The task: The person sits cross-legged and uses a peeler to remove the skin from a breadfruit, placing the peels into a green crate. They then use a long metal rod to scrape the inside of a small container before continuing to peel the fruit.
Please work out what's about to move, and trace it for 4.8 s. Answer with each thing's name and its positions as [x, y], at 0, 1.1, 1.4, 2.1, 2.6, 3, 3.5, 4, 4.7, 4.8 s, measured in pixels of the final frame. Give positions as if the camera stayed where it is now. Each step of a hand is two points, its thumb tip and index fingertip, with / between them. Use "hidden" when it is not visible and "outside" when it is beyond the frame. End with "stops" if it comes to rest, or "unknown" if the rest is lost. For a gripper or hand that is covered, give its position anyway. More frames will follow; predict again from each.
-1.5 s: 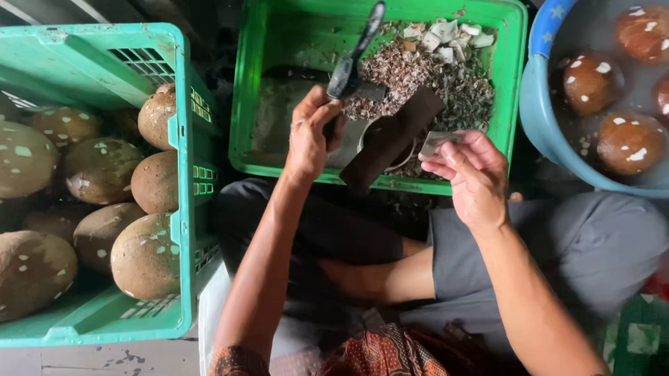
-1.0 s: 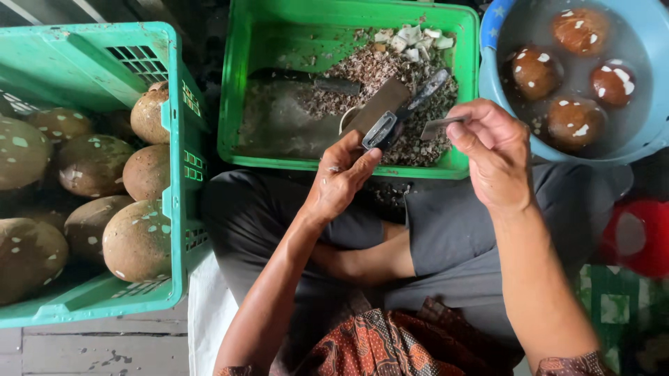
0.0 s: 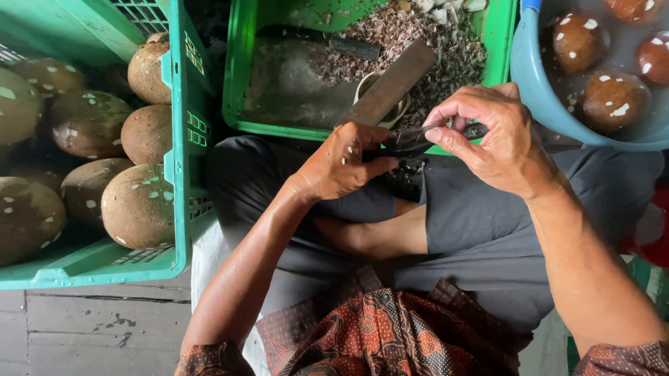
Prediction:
black two-handled peeler: [408, 141] [404, 145] [404, 149] [403, 131] [418, 149] [410, 155] [410, 155] [411, 159] [401, 154] [398, 153]
left hand: [393, 162]/[388, 166] [390, 161]/[394, 147] [394, 165]/[372, 167] [396, 154]/[388, 165] [410, 162]/[406, 170] [407, 168]/[406, 164] [405, 178]/[401, 170] [409, 181]/[402, 171] [400, 177]/[391, 165] [399, 177]/[388, 165]
right hand: [427, 132]/[430, 131] [420, 135]/[425, 133] [421, 147]/[421, 138] [446, 153]/[449, 141] [438, 163]/[444, 154] [429, 167]/[437, 159] [435, 159]/[443, 150] [438, 161]/[447, 151] [427, 154]/[433, 146] [426, 153]/[432, 145]

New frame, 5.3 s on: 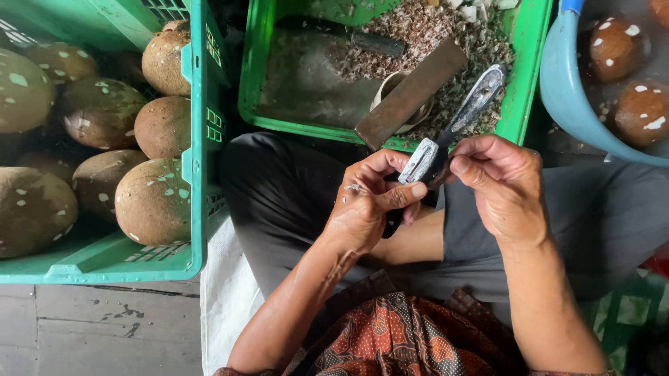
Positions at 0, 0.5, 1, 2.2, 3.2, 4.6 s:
left hand: [425, 190]/[412, 178] [429, 192]/[416, 180] [430, 193]/[418, 177] [432, 197]/[424, 186] [426, 193]/[418, 181] [429, 191]/[421, 180]
right hand: [454, 163]/[456, 153] [454, 163]/[458, 155] [457, 164]/[461, 156] [449, 171]/[447, 167] [446, 167]/[452, 156] [444, 166]/[456, 157]

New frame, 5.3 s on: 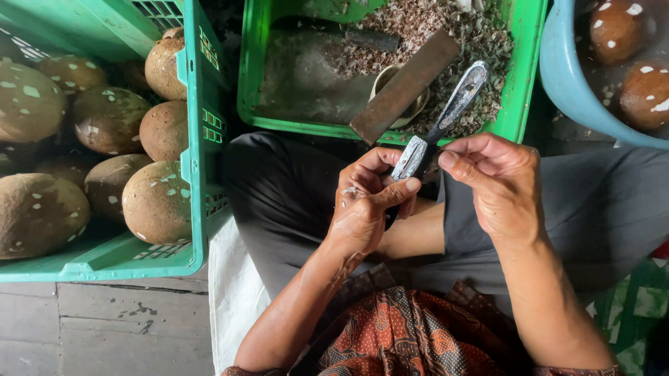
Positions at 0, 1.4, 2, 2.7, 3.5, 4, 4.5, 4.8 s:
black two-handled peeler: [415, 160] [415, 163] [427, 180] [434, 186] [428, 181] [428, 181] [427, 176] [426, 175]
left hand: [421, 184]/[411, 171] [421, 185]/[413, 171] [428, 204]/[424, 188] [431, 212]/[425, 199] [428, 205]/[423, 193] [428, 208]/[422, 195] [430, 202]/[422, 189] [433, 203]/[425, 189]
right hand: [438, 158]/[449, 146] [442, 158]/[449, 147] [446, 182]/[439, 167] [448, 189]/[440, 181] [448, 192]/[442, 158] [458, 184]/[460, 156] [425, 205]/[430, 198] [427, 200]/[432, 199]

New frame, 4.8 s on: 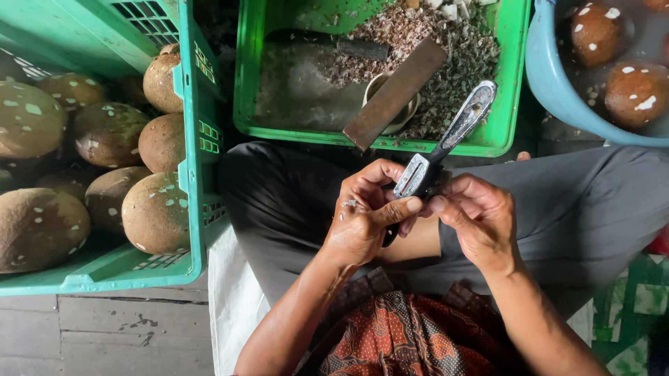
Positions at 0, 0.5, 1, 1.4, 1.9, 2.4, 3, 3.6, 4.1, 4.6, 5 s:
black two-handled peeler: [416, 178] [415, 175] [413, 174] [411, 174] [413, 183] [423, 195] [435, 207] [448, 243] [445, 242] [447, 232] [442, 225]
left hand: [423, 204]/[416, 191] [422, 201]/[414, 188] [418, 198]/[409, 182] [416, 197]/[408, 183] [417, 207]/[410, 193] [421, 221]/[419, 205] [429, 232]/[425, 216] [437, 260]/[434, 246] [438, 254]/[435, 242] [438, 253]/[431, 235] [431, 246]/[424, 230]
right hand: [418, 201]/[423, 201] [425, 199]/[432, 197] [413, 198]/[418, 197] [417, 199]/[420, 197] [447, 184]/[436, 171] [434, 208]/[433, 195] [450, 209]/[441, 215] [443, 237]/[442, 241] [448, 232]/[432, 221] [459, 244]/[444, 227] [467, 230]/[439, 214]

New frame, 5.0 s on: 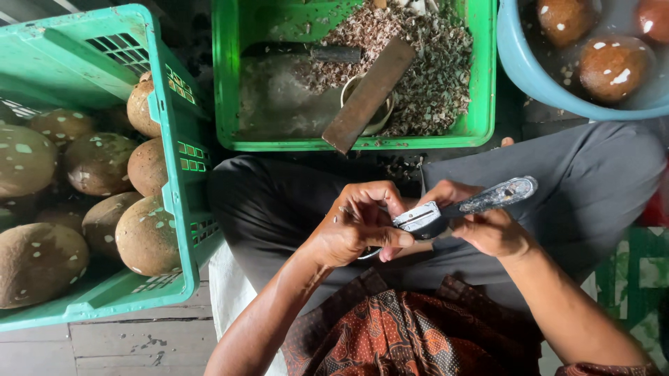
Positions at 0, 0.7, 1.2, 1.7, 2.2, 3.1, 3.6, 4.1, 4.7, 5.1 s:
black two-handled peeler: [421, 220] [417, 206] [411, 200] [406, 206] [409, 210] [399, 206] [397, 201] stops
left hand: [411, 243]/[405, 227] [410, 231]/[402, 218] [410, 222]/[403, 218] [407, 223]/[402, 217] [409, 230]/[402, 223] [403, 224]/[397, 212] [402, 220]/[396, 210] stops
right hand: [445, 223]/[418, 210] [462, 224]/[445, 202] [435, 205]/[435, 205] [430, 207]/[429, 205] [421, 223]/[411, 202] [413, 213]/[411, 188] [423, 203]/[425, 196] [419, 200]/[425, 196] [411, 203]/[413, 196] [398, 216]/[406, 221]

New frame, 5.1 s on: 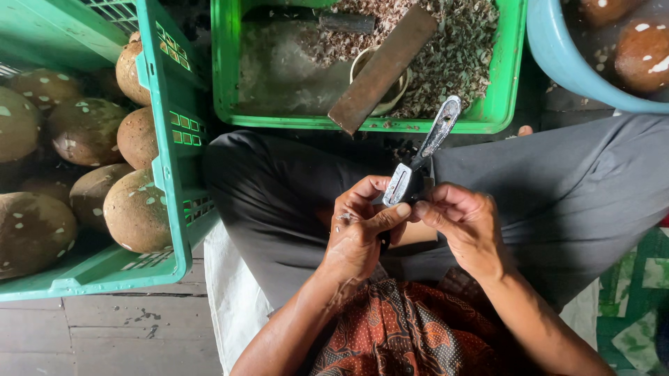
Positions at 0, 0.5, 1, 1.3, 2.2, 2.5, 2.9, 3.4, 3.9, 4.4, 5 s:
black two-handled peeler: [403, 185] [404, 186] [403, 185] [405, 192] [412, 202] [417, 204] [414, 198] [418, 197] [420, 201] [416, 193] [423, 198]
left hand: [411, 207]/[404, 193] [411, 207]/[405, 193] [410, 207]/[404, 193] [409, 213]/[402, 201] [414, 225]/[405, 212] [418, 225]/[411, 213] [416, 220]/[410, 207] [418, 219]/[412, 209] [420, 223]/[410, 213] [416, 218]/[406, 208] [426, 223]/[415, 210]
right hand: [404, 205]/[413, 210] [413, 205]/[419, 209] [410, 204]/[418, 207] [431, 189]/[427, 187] [432, 201]/[418, 194] [423, 198]/[419, 200] [437, 213]/[429, 197] [430, 201]/[420, 185] [436, 193]/[424, 197] [431, 212]/[424, 197] [438, 205]/[423, 190]

